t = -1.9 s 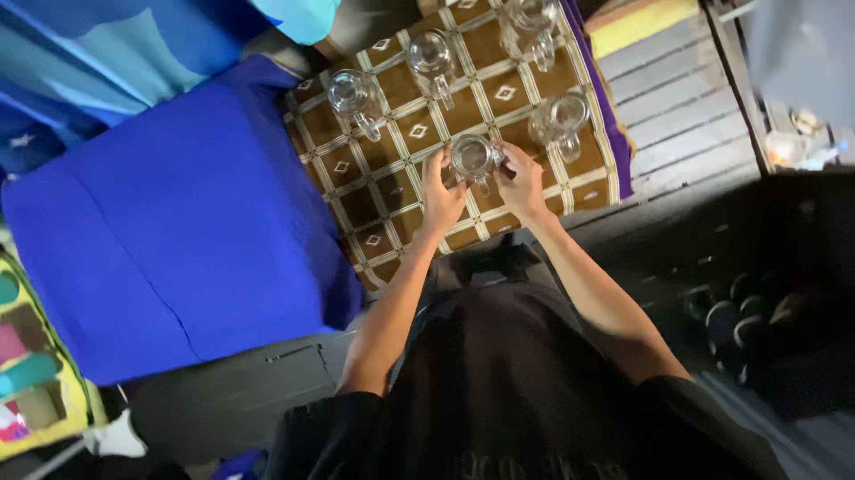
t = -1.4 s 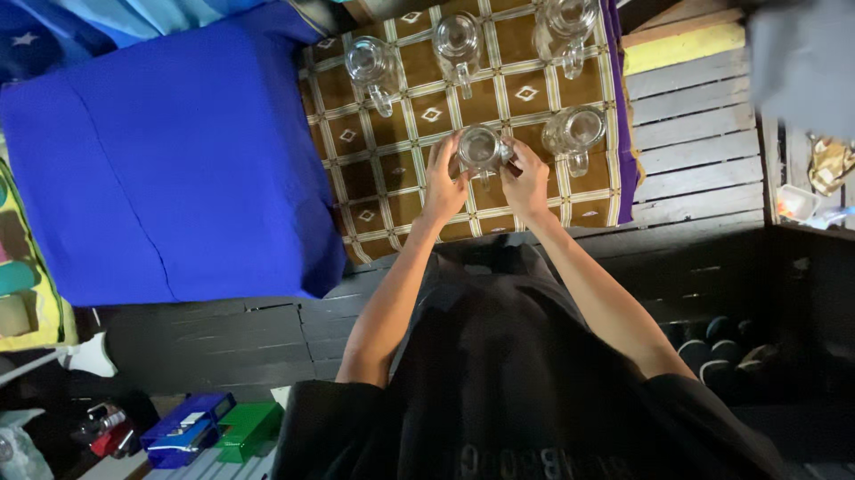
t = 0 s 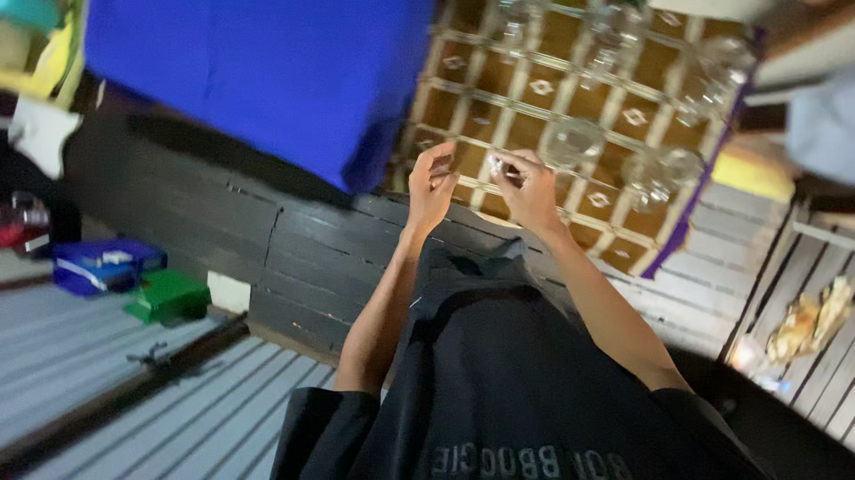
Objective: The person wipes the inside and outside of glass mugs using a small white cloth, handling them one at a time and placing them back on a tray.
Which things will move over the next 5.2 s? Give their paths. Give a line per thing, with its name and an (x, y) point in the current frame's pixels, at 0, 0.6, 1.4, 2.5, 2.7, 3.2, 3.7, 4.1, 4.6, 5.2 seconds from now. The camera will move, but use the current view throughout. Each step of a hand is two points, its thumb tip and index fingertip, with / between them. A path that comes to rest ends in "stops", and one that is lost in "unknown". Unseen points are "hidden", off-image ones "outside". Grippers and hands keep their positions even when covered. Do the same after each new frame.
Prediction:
small white cloth: (497, 167) (289, 198) (148, 220) outside outside outside outside outside outside outside
left hand: (454, 175)/(450, 147) (288, 213)/(272, 196) (153, 243)/(135, 234) outside outside outside outside outside outside outside
right hand: (495, 173)/(493, 153) (290, 196)/(283, 190) (148, 220)/(146, 215) outside outside outside outside outside outside outside

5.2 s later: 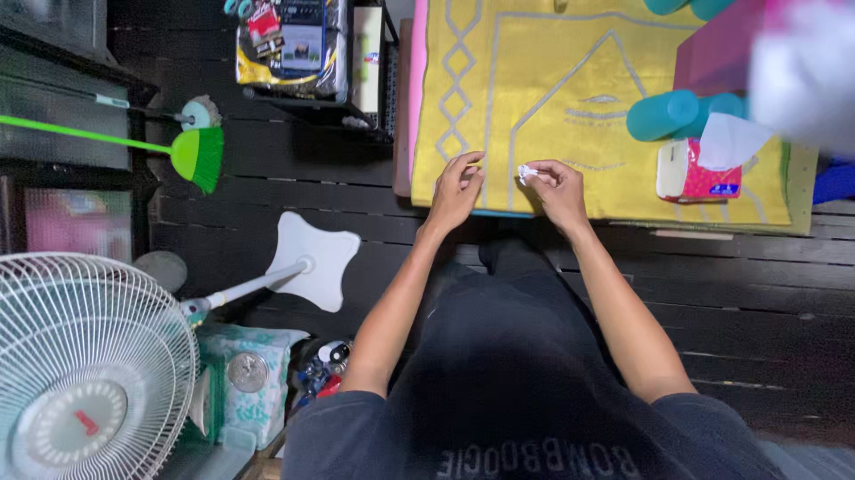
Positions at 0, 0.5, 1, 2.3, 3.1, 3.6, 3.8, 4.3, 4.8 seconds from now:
small white cloth: (528, 172) (567, 95) (591, 26) (566, 56) (525, 103) (452, 114) (448, 122) (455, 110) (487, 115)
clear glass mug: outside outside outside (529, 63) (496, 124) (462, 146) (457, 151) (463, 162) (483, 164)
left hand: (481, 172)/(481, 154) (514, 105)/(513, 88) (532, 36)/(527, 11) (537, 54)/(521, 26) (478, 95)/(502, 90) (437, 116)/(455, 109) (432, 120)/(451, 116) (438, 126)/(468, 140) (461, 123)/(491, 137)
right hand: (527, 177)/(527, 168) (567, 100)/(567, 91) (588, 29)/(594, 21) (563, 57)/(563, 50) (528, 113)/(525, 102) (455, 120)/(455, 109) (448, 127)/(449, 116) (461, 124)/(460, 112) (496, 127)/(493, 116)

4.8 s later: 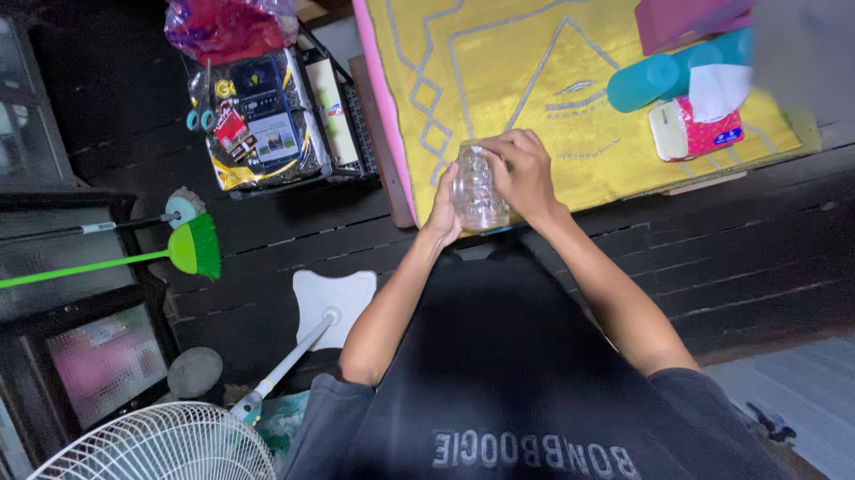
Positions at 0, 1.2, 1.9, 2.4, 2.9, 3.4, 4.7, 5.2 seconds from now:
small white cloth: (477, 149) (502, 132) hidden hidden (517, 126) (509, 123) stops
clear glass mug: (481, 185) (477, 167) (487, 163) (496, 161) (489, 159) (493, 162) (488, 165) (482, 157)
left hand: (451, 162)/(483, 161) (439, 147)/(482, 145) (454, 154)/(486, 141) (478, 147)/(476, 128) (471, 152)/(467, 131) (472, 152)/(475, 142) (464, 156)/(474, 144) (459, 151)/(468, 139)
right hand: (490, 158)/(484, 148) (503, 135)/(499, 129) (504, 143)/(500, 139) (522, 142)/(518, 140) (518, 126)/(515, 121) (507, 126)/(503, 112) (512, 122)/(505, 120) (515, 127)/(509, 122)

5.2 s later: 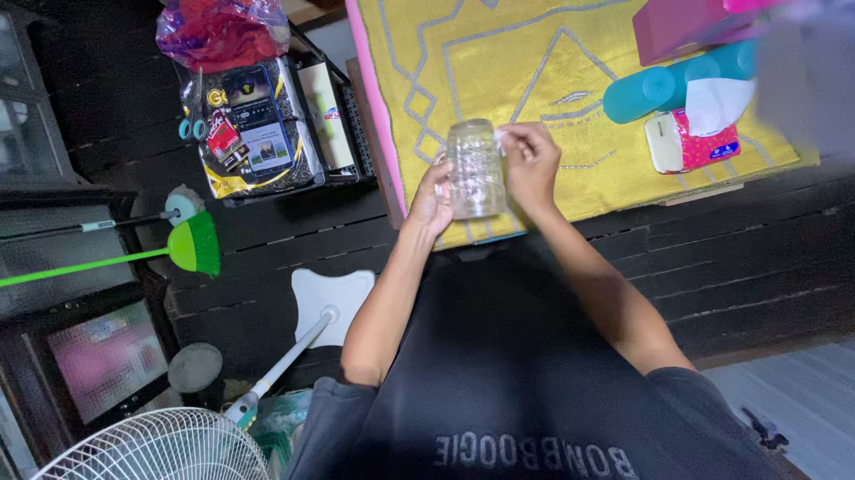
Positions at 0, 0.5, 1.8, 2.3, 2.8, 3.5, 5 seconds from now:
small white cloth: (501, 139) hidden (465, 188) (474, 200) (482, 179) (486, 183) (514, 163)
clear glass mug: (474, 169) (485, 174) (457, 178) (453, 174) (455, 170) (450, 170) (463, 176)
left hand: (451, 164)/(462, 150) (471, 169)/(460, 136) (426, 155)/(456, 155) (422, 152)/(455, 149) (421, 146)/(457, 142) (420, 149)/(457, 144) (451, 168)/(466, 153)
right hand: (508, 140)/(502, 136) (506, 159)/(503, 152) (477, 187)/(467, 180) (481, 200)/(473, 195) (489, 179)/(482, 175) (493, 187)/(487, 177) (520, 160)/(519, 152)

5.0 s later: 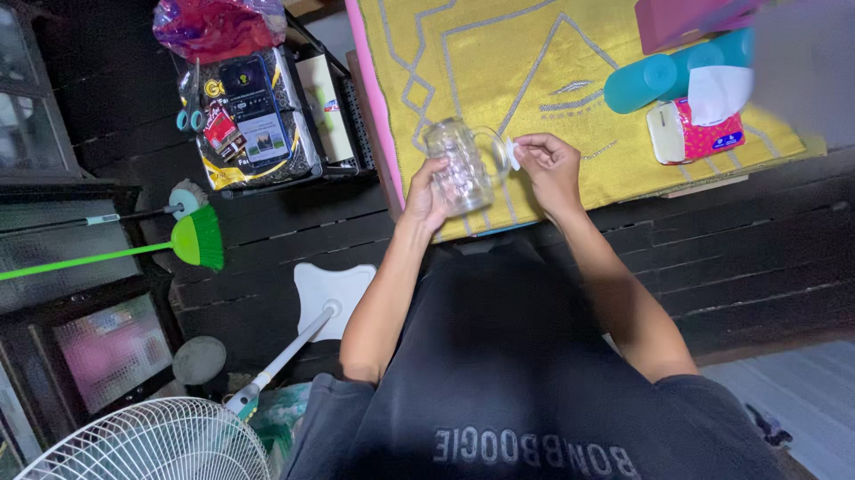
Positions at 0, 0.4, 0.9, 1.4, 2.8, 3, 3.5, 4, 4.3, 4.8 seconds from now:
small white cloth: (512, 153) (491, 148) (461, 152) (468, 163) (487, 172) (503, 129) (495, 137) (495, 152) (493, 173) (484, 153)
clear glass mug: (460, 167) (464, 178) (469, 190) (470, 173) (467, 168) (480, 179) (472, 174) (467, 170) (462, 171) (484, 173)
left hand: (447, 158)/(463, 144) (455, 163)/(471, 152) (450, 170)/(475, 163) (446, 156)/(472, 153) (429, 148)/(464, 146) (441, 152)/(471, 151) (428, 155)/(468, 145) (423, 154)/(458, 143) (444, 168)/(447, 133) (505, 209)/(472, 131)
right hand: (517, 150)/(516, 142) (496, 143)/(497, 135) (473, 156)/(472, 146) (470, 165)/(470, 155) (498, 173)/(490, 166) (505, 131)/(503, 128) (501, 135)/(501, 132) (498, 150)/(497, 145) (495, 174)/(495, 168) (495, 155)/(490, 146)

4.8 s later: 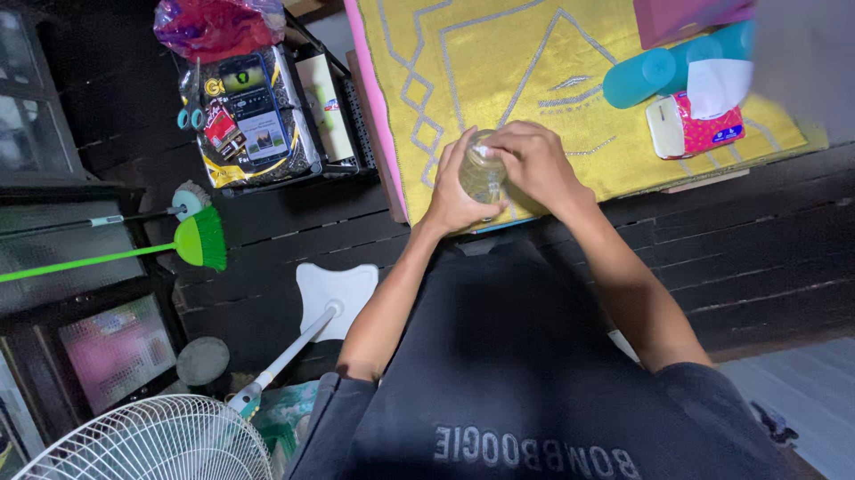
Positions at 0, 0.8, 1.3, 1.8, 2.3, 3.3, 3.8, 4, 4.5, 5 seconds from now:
small white cloth: (482, 149) (498, 138) (523, 135) (497, 158) (480, 182) (483, 165) (469, 189) (499, 164) (478, 187) (488, 176)
clear glass mug: (482, 169) (486, 169) (474, 166) (454, 153) (455, 151) (462, 161) (457, 156) (457, 156) (461, 154) (464, 156)
left hand: (503, 205)/(470, 127) (505, 208)/(475, 129) (491, 183)/(461, 125) (422, 133)/(440, 132) (423, 136)/(437, 129) (428, 139)/(447, 145) (421, 145)/(434, 142) (424, 142)/(437, 140) (425, 135)/(448, 136) (432, 137)/(449, 136)
right hand: (493, 152)/(488, 143) (508, 140)/(502, 130) (526, 137)/(525, 132) (501, 168)/(507, 161) (481, 189)/(482, 184) (492, 185)/(489, 174) (477, 191)/(476, 186) (506, 160)/(495, 156) (482, 192)/(483, 185) (490, 185)/(490, 175)

